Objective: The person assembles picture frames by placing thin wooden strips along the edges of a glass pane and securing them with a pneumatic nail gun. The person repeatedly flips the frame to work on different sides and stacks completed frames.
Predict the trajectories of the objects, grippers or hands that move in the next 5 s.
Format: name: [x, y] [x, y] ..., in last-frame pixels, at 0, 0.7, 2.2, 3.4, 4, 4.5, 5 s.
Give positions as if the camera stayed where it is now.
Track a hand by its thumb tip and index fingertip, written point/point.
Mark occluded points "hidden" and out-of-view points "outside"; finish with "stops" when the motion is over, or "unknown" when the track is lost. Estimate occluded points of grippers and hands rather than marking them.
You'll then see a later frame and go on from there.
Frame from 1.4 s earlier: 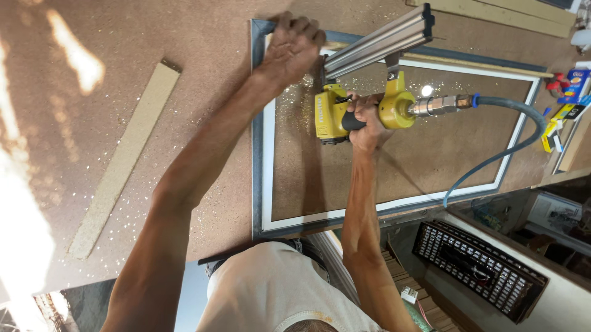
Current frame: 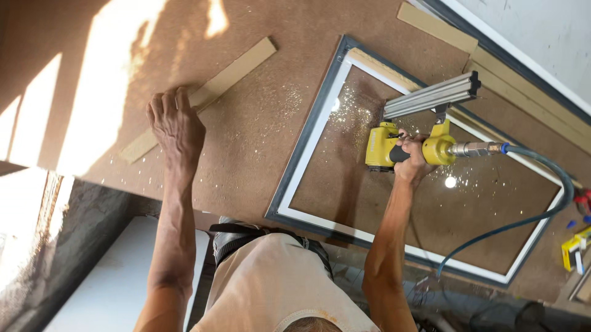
yellow pneumatic nail gun with hose: [416, 136] [427, 152] [409, 110] [382, 144] [375, 152] [368, 184] [330, 235]
short wooden strip: [199, 100] [219, 124] [306, 117] [309, 126] [306, 128] [309, 136] [312, 126]
left hand: [192, 103]/[191, 86] [214, 117]/[210, 109] [297, 135]/[296, 117] [301, 137]/[300, 118] [304, 132]/[302, 115] [300, 153]/[296, 137] [287, 174]/[283, 166]
right hand: [409, 143]/[422, 136] [390, 115]/[397, 110] [404, 90]/[406, 85] [391, 130]/[391, 126] [388, 133]/[388, 129] [379, 164]/[380, 158] [354, 189]/[355, 187]

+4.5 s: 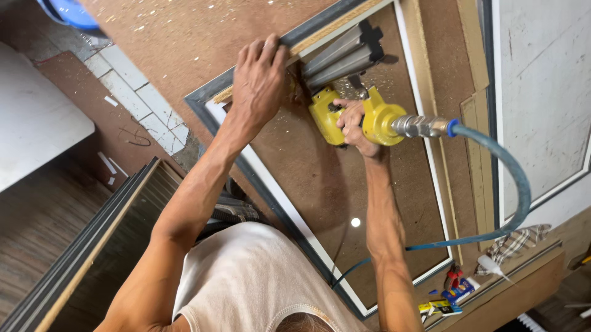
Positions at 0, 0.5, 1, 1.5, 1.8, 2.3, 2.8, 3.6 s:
yellow pneumatic nail gun with hose: [351, 101] [266, 132] [270, 132] [335, 188] [390, 273] outside outside outside
short wooden strip: [297, 49] [310, 33] [310, 35] [304, 50] [304, 50] [304, 50] [293, 49] [274, 46]
gray picture frame with glass pane: [337, 157] [337, 157] [337, 157] [337, 157] [337, 157] [337, 157] [337, 157] [352, 176]
left hand: [271, 70]/[278, 47] [242, 83]/[244, 68] [248, 89]/[244, 70] [231, 82]/[235, 76] [213, 72]/[218, 67] [286, 144]/[288, 139] [276, 236]/[272, 233] [296, 232]/[291, 238]
right hand: [347, 129]/[352, 123] [306, 139]/[310, 135] [308, 141]/[311, 135] [335, 194]/[340, 189] [376, 269]/[379, 267] outside outside [452, 138]/[444, 137]

